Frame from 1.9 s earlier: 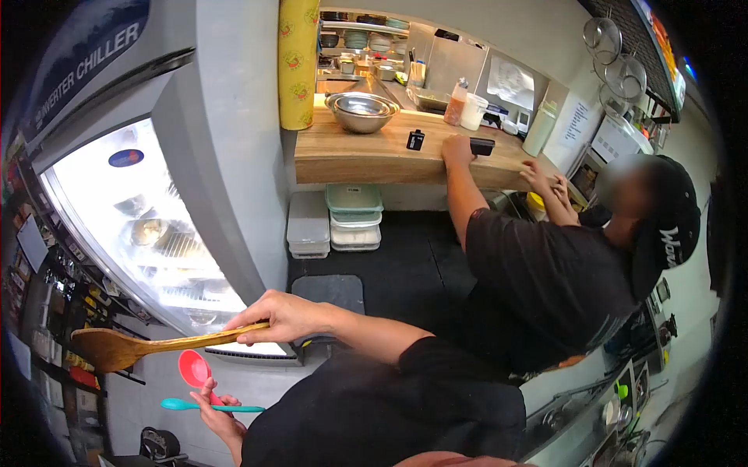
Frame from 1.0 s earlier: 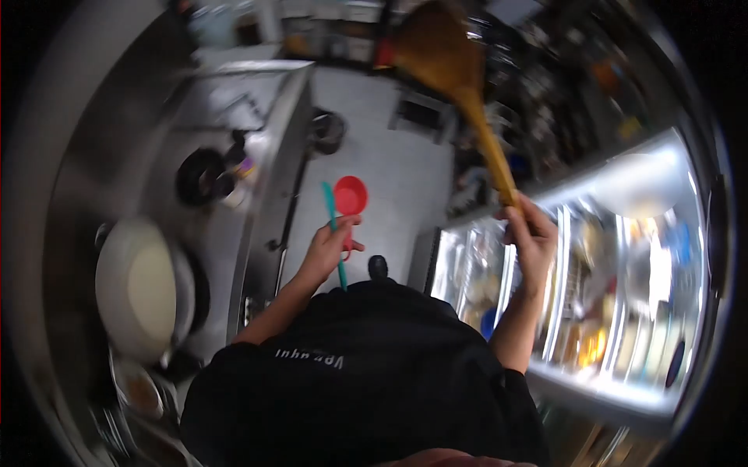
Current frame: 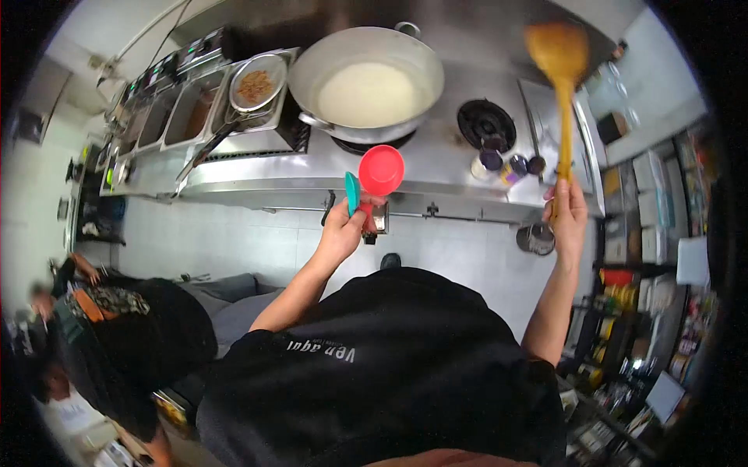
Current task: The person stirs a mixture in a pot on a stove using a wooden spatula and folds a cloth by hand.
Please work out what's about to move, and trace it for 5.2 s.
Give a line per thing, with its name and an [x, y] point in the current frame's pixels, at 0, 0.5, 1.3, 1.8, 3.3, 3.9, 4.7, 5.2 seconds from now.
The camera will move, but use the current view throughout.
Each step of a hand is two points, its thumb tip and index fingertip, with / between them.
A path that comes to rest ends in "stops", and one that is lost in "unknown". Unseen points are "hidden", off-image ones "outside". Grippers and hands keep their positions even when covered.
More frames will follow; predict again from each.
wooden spatula: [566, 117] [438, 103] [375, 83] [354, 63] [405, 68] [372, 94] [423, 96] [382, 89]
red measuring cup and teal spoon: [369, 189] [336, 202] [377, 273] [356, 288] [363, 283] [377, 234] [404, 204] [407, 209]
left hand: [363, 214]/[380, 201] [350, 227]/[355, 207] [405, 282]/[400, 265] [384, 299]/[378, 279] [392, 296]/[387, 276] [400, 245]/[388, 229] [413, 209]/[402, 197] [416, 217]/[418, 211]
right hand: [562, 182]/[558, 169] [473, 91]/[474, 86] [401, 65]/[402, 67] [382, 48]/[383, 50] [431, 59]/[430, 61] [396, 92]/[397, 85] [440, 79]/[438, 78] [409, 75]/[409, 77]

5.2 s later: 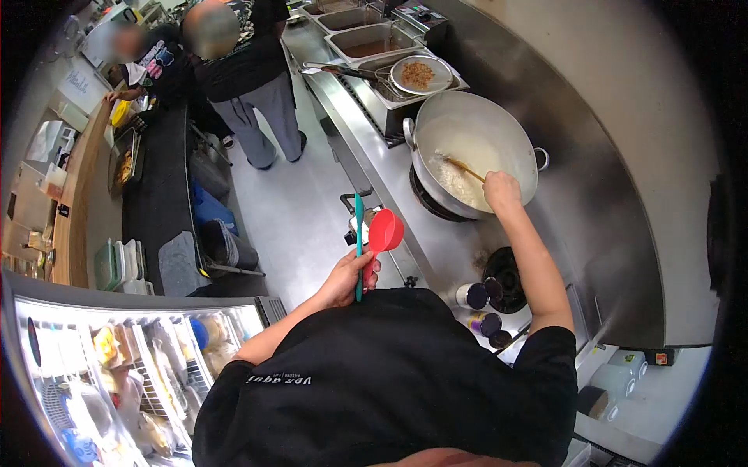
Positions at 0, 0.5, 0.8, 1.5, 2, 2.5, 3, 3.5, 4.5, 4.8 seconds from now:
wooden spatula: [466, 169] [492, 164] [475, 179] [520, 179] [514, 202] [512, 210] [514, 216] [467, 196] [502, 145] [481, 150]
red measuring cup and teal spoon: [373, 242] [356, 243] [370, 242] [387, 256] [406, 280] [426, 289] [439, 292] [409, 273] [377, 226] [385, 229]
left hand: [370, 252]/[378, 251] [355, 252]/[361, 256] [366, 249]/[373, 254] [383, 265]/[387, 273] [402, 285]/[406, 294] [422, 295]/[425, 303] [435, 296]/[439, 304] [405, 280]/[408, 287] [374, 233]/[378, 240] [381, 235]/[386, 243]
right hand: [492, 183]/[492, 184] [507, 183]/[515, 181] [492, 199]/[500, 199] [516, 239]/[519, 236] [513, 257]/[516, 258] [516, 262]/[519, 265] [523, 264]/[525, 255] [486, 208]/[490, 205] [522, 159]/[522, 161] [500, 168]/[500, 171]

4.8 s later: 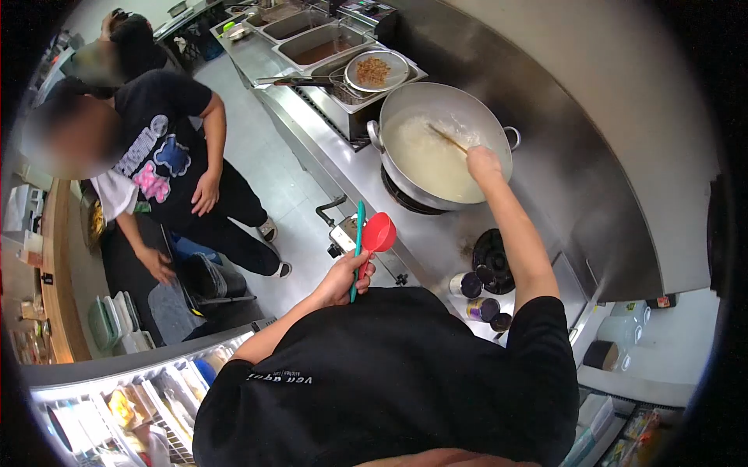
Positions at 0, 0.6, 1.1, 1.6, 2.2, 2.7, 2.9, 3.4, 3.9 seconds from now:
wooden spatula: [451, 140] [451, 183] [462, 178] [451, 140] [467, 162] [499, 163] [503, 165] [517, 199] [532, 226]
red measuring cup and teal spoon: [368, 244] [386, 245] [384, 242] [371, 245] [391, 260] [407, 272] [414, 277] [418, 312] [368, 375]
left hand: [366, 251]/[372, 258] [382, 251]/[386, 259] [380, 249]/[385, 256] [367, 253]/[373, 260] unknown
right hand: [473, 156]/[474, 159] [473, 193]/[474, 195] [482, 192]/[481, 191] [467, 157]/[468, 159] [488, 177]/[487, 179] [522, 198]/[523, 194] [518, 218]/[523, 208] [511, 253]/[512, 252] [516, 270]/[507, 268]

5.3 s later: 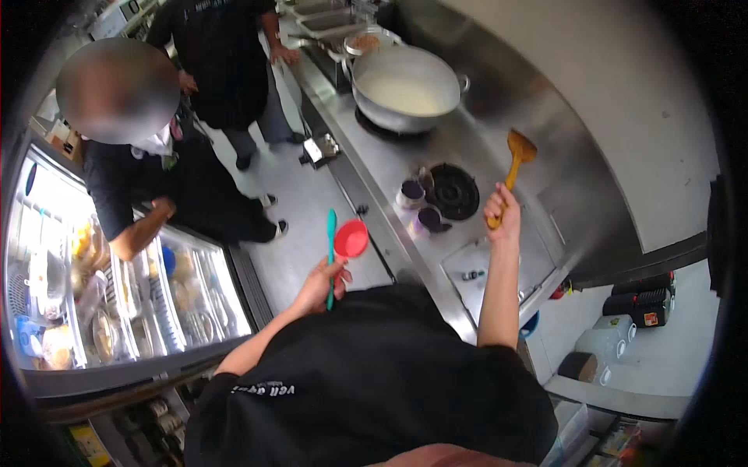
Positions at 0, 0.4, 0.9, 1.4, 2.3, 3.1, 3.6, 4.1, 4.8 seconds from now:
wooden spatula: [511, 177] [499, 168] [481, 130] [475, 123] [471, 131] [436, 174] [433, 178] [435, 185] [412, 195]
red measuring cup and teal spoon: [341, 250] [328, 269] [301, 285] [316, 264] [324, 268] [384, 199] [402, 191] [416, 201] [397, 212]
left hand: [341, 257]/[346, 262] [329, 277]/[334, 281] [305, 291]/[310, 293] [318, 270]/[324, 274] [331, 276]/[334, 280] [390, 206]/[395, 205] [411, 219]/[395, 211] [363, 210]/[361, 176] unknown
right hand: [503, 186]/[500, 187] [485, 173]/[485, 173] [463, 133]/[465, 132] [462, 130]/[462, 132] [465, 137]/[459, 145] [418, 201]/[406, 216] [412, 217]/[401, 216] [410, 212]/[404, 210] [392, 221]/[388, 220]

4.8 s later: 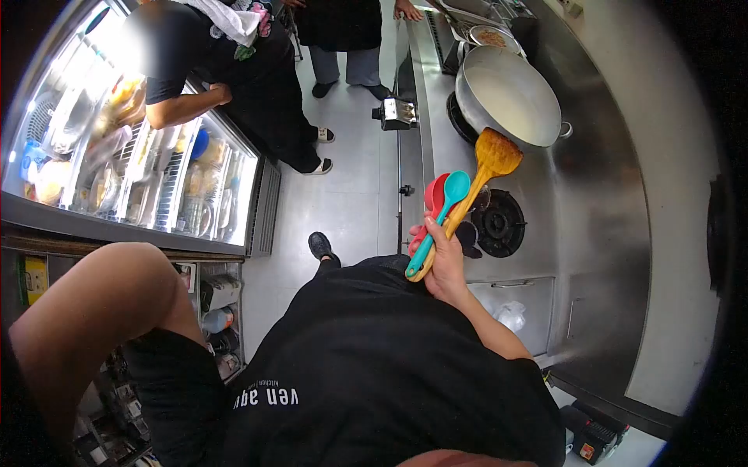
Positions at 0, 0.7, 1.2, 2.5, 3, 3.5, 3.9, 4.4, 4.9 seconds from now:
wooden spatula: [464, 204] [470, 194] [465, 204] [463, 206] [462, 206] [457, 208] [446, 212] [444, 212] [471, 202]
red measuring cup and teal spoon: [439, 212] [442, 203] [442, 210] [439, 212] [438, 211] [431, 218] [421, 221] [421, 220] [447, 206]
right hand: [430, 219]/[426, 215] [431, 213]/[427, 207] [434, 221]/[429, 216] [432, 220]/[427, 214] [429, 221]/[423, 217] [423, 227]/[419, 222] [413, 232]/[408, 227] [414, 228]/[408, 224] [438, 217]/[432, 211]

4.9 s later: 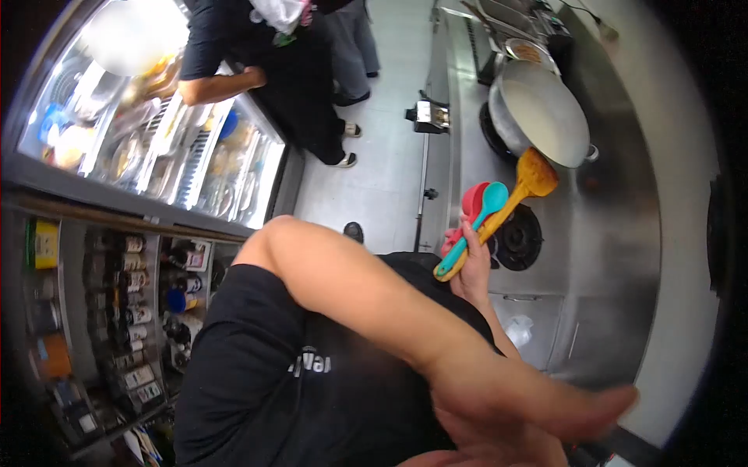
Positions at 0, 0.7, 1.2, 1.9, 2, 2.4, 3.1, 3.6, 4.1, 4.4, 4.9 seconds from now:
wooden spatula: [500, 215] [497, 228] [416, 259] [360, 309] [359, 310] [378, 281] [453, 278] [439, 255] [452, 255] [448, 249] [455, 235]
red measuring cup and teal spoon: [477, 216] [458, 235] [383, 268] [333, 318] [333, 317] [352, 297] [427, 290] [415, 273] [428, 272] [426, 263] [434, 248]
clear plastic bag: [519, 329] [519, 329] [519, 329] [519, 329] [519, 329] [519, 329] [519, 329] [519, 329] [525, 324] [518, 327] [550, 332]
metal fork: hidden hidden [486, 376] [486, 376] [486, 376] [486, 376] [502, 373] [526, 354] [547, 366] stops
left hand: outside/[564, 456] [428, 239]/[432, 255] [374, 273]/[379, 290] [325, 327]/[334, 335] [324, 329]/[335, 336] [350, 318]/[363, 315] [425, 308]/[427, 308] [417, 294]/[421, 294] [429, 292]/[431, 291] [427, 284]/[429, 284] [436, 266]/[439, 266]
right hand: [467, 225]/[462, 219] [450, 249]/[439, 241] [376, 286]/[363, 282] [321, 345]/[318, 333] [324, 345]/[319, 333] [440, 358]/[440, 355] [492, 365]/[497, 366] [518, 354]/[522, 357] [516, 330]/[529, 328] [526, 332]/[537, 329] [554, 337]/[561, 331]

